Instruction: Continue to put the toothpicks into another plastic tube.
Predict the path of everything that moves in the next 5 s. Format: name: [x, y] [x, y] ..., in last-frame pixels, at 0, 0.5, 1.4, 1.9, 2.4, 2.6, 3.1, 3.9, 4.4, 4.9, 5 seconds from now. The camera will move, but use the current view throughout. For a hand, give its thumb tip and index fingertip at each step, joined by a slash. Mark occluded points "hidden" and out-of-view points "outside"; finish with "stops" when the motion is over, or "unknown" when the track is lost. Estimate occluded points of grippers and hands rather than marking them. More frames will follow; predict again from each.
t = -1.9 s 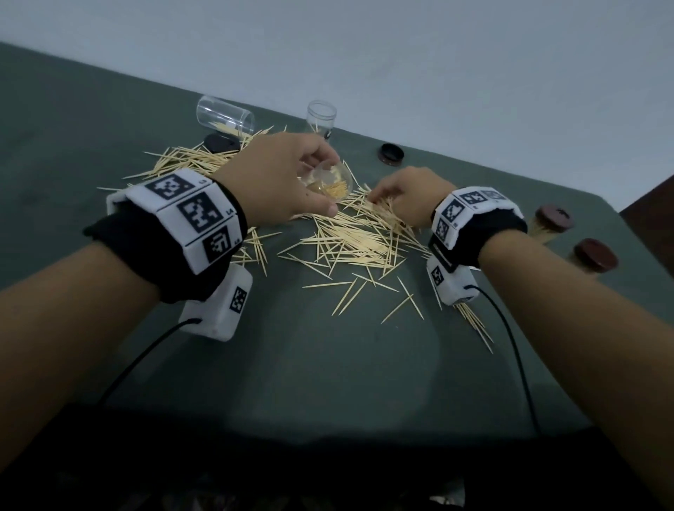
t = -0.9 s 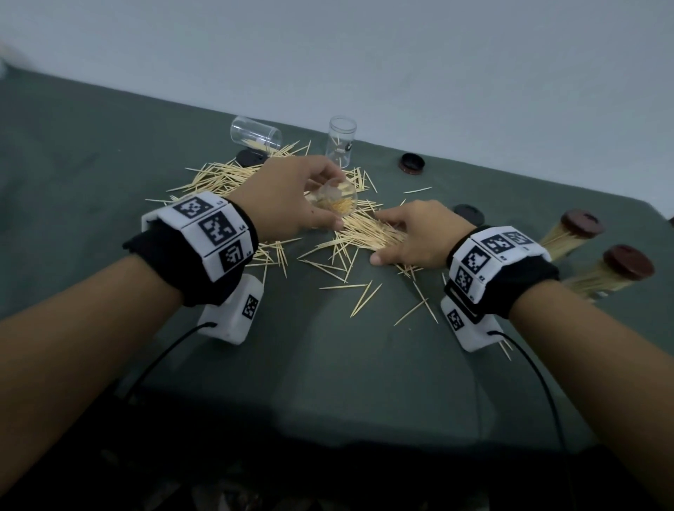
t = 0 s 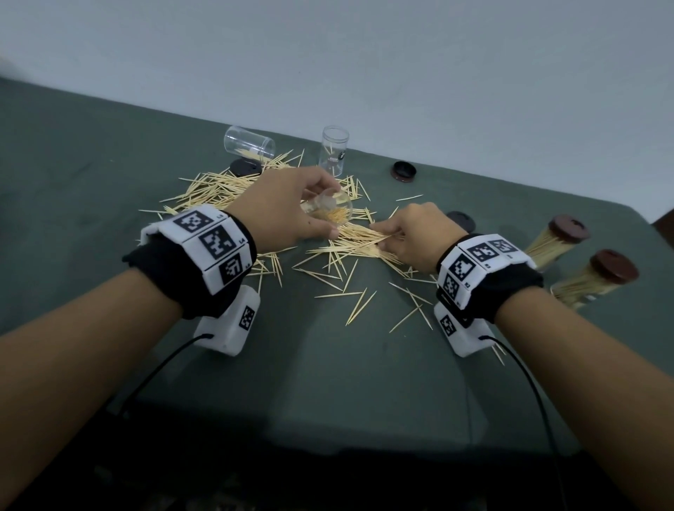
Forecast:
clear plastic tube with toothpicks: [327, 210] [314, 202] [324, 209] [320, 209] [319, 211] [320, 215] stops
bunch of wooden toothpicks: [369, 238] [373, 222] [351, 211] [347, 213] [344, 217] [347, 217] [349, 216] [341, 216] stops
left hand: [341, 235]/[340, 193] [329, 223]/[334, 175] [337, 237]/[343, 191] [338, 236]/[339, 193] [344, 236]/[338, 194] [344, 241]/[337, 201] [350, 239]/[347, 201] [349, 237]/[346, 205] [347, 233]/[338, 194] [351, 232]/[341, 191] [353, 235]/[343, 195]
right hand: [379, 242]/[370, 224] [384, 231]/[378, 213] [358, 217]/[346, 205] [353, 219]/[337, 208] [352, 222]/[341, 208] [352, 222]/[338, 201] [348, 217]/[339, 205] [345, 216]/[339, 203] [356, 208]/[347, 202] stops

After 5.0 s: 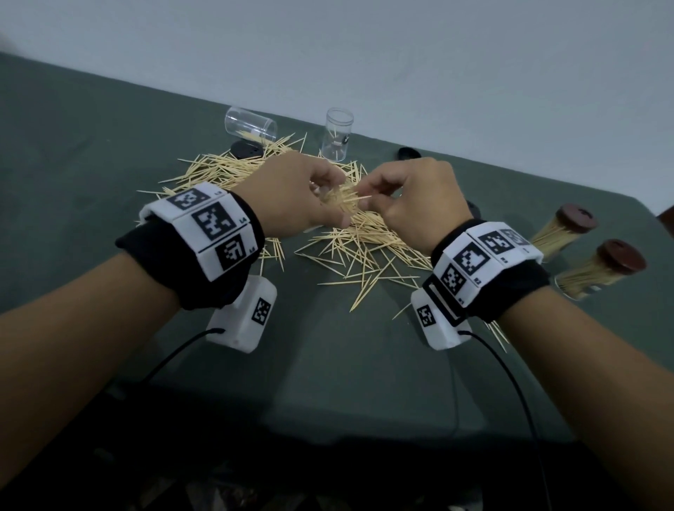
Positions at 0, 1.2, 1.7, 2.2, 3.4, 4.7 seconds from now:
clear plastic tube with toothpicks: [330, 198] [317, 183] [312, 182] [307, 175] [305, 175] [295, 181]
bunch of wooden toothpicks: hidden [370, 227] [355, 217] [348, 208] [339, 212] [373, 183]
left hand: [358, 220]/[348, 178] [337, 204]/[325, 172] [336, 202]/[322, 169] [330, 191]/[315, 157] [327, 192]/[313, 158] [310, 204]/[307, 157]
right hand: [364, 197]/[356, 188] [388, 257]/[386, 203] [363, 223]/[360, 204] [361, 214]/[359, 202] [350, 224]/[340, 202] [385, 189]/[374, 182]

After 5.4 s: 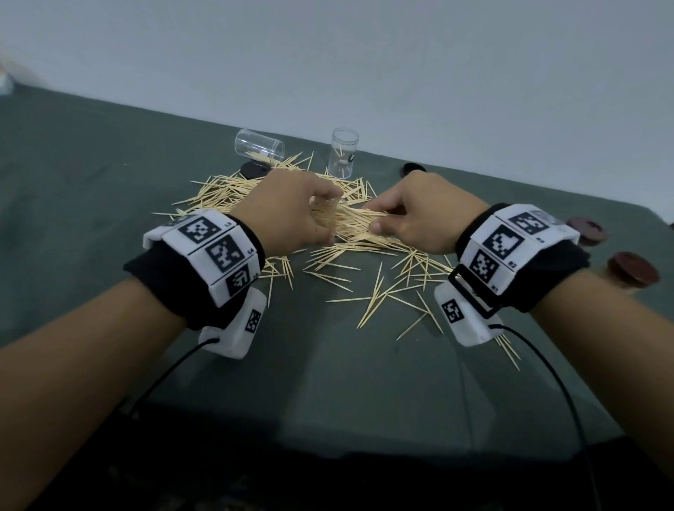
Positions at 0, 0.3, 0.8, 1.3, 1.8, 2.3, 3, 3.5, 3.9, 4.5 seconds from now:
clear plastic tube with toothpicks: [320, 211] [321, 216] [329, 224] [322, 206] [326, 207] [323, 206] [328, 213] [327, 208] [333, 214] [332, 215]
bunch of wooden toothpicks: [356, 218] [355, 224] [357, 223] [343, 204] [348, 203] [344, 203] [348, 211] [351, 202] [343, 208] hidden
left hand: [336, 237]/[342, 188] [336, 240]/[345, 192] [339, 245]/[350, 211] [346, 227]/[336, 189] [351, 232]/[342, 203] [347, 225]/[337, 195] [353, 234]/[345, 208] [355, 226]/[346, 208] [360, 235]/[348, 211] [361, 237]/[351, 210]
right hand: [369, 223]/[359, 208] [367, 231]/[360, 230] [367, 221]/[356, 213] [351, 208]/[341, 201] [346, 205]/[349, 198] [345, 204]/[350, 194] [352, 218]/[337, 195] [362, 204]/[341, 188] [349, 197]/[342, 184] [367, 205]/[344, 203]

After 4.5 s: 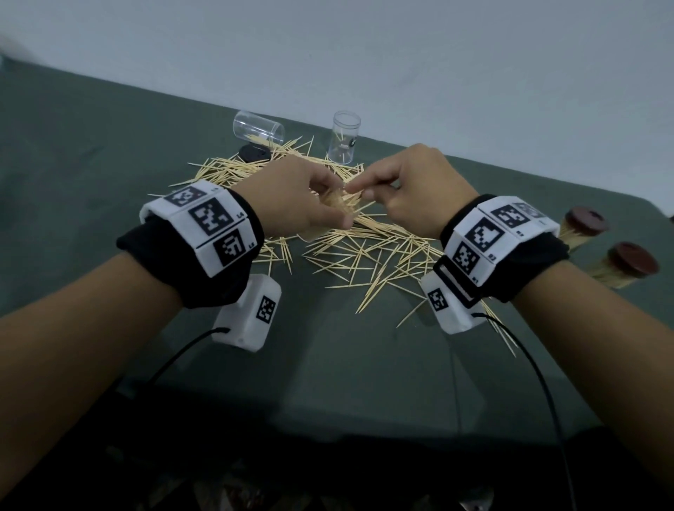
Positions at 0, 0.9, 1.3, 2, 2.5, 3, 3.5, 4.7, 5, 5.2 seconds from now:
clear plastic tube with toothpicks: [333, 199] [333, 204] [333, 199] [335, 189] [345, 195] [367, 224] [362, 225] [362, 225] [354, 219] [354, 218]
left hand: [362, 221]/[352, 195] [357, 217]/[355, 183] [361, 222]/[355, 184] [354, 205]/[349, 167] [363, 209]/[358, 169] [388, 241]/[384, 196] [381, 241]/[382, 194] [384, 242]/[379, 198] [377, 234]/[371, 189] [376, 233]/[371, 189]
right hand: [368, 189]/[345, 187] [350, 184]/[341, 180] [352, 199]/[348, 198] [395, 188]/[348, 179] [388, 184]/[366, 157] [476, 326]/[497, 309] [438, 254]/[422, 245] [475, 302]/[466, 303] [427, 312]/[411, 291] [421, 313]/[412, 300]

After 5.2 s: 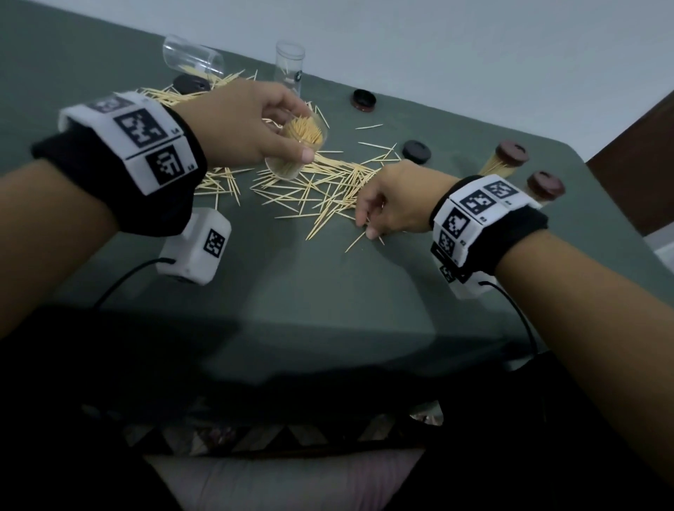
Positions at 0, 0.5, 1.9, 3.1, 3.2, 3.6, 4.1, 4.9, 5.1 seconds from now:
clear plastic tube with toothpicks: [297, 141] [273, 124] [257, 112] [261, 120] [261, 120] [262, 119] [261, 118] [248, 115] [244, 119]
bunch of wooden toothpicks: hidden [303, 168] [298, 166] [306, 167] [304, 164] [302, 164] [295, 164] [309, 146] [314, 135]
left hand: [318, 153]/[313, 113] [298, 135]/[287, 96] [280, 123]/[269, 88] [282, 131]/[271, 94] [284, 134]/[271, 95] [283, 133]/[270, 95] [282, 133]/[271, 94] [269, 140]/[264, 91] [265, 143]/[260, 94]
right hand: [366, 238]/[358, 226] [321, 212]/[305, 189] [309, 179]/[302, 157] [310, 188]/[306, 148] [308, 177]/[304, 152] [310, 178]/[300, 156] [306, 175]/[296, 153] [330, 147]/[321, 138] [333, 139]/[323, 130]

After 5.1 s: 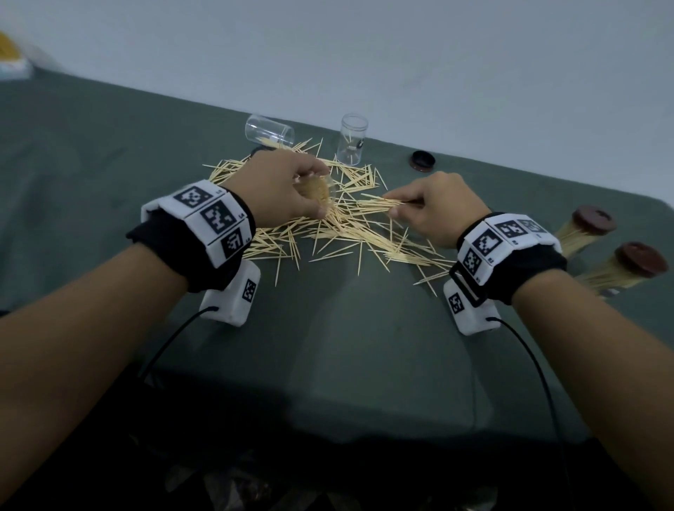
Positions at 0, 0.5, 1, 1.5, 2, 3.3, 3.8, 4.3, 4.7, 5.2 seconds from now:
clear plastic tube with toothpicks: [311, 192] [310, 196] [316, 196] [325, 198] [326, 197] [327, 197] [340, 206] [339, 205] [344, 202] [387, 201]
bunch of wooden toothpicks: [375, 204] [364, 192] [345, 197] [353, 195] [345, 195] hidden hidden hidden hidden hidden
left hand: [328, 214]/[327, 168] [332, 218]/[327, 175] [338, 216]/[332, 177] [351, 222]/[347, 186] [352, 218]/[345, 186] [354, 192]/[339, 171] [365, 217]/[358, 186] [364, 218]/[357, 182] [366, 206]/[357, 179] [404, 211]/[400, 175]
right hand: [393, 208]/[383, 198] [376, 197]/[370, 183] [355, 203]/[343, 195] [352, 202]/[349, 186] [354, 192]/[349, 184] [370, 189]/[353, 150] [364, 191]/[365, 189] [365, 192]/[365, 191] [385, 189]/[347, 172] [434, 200]/[393, 187]

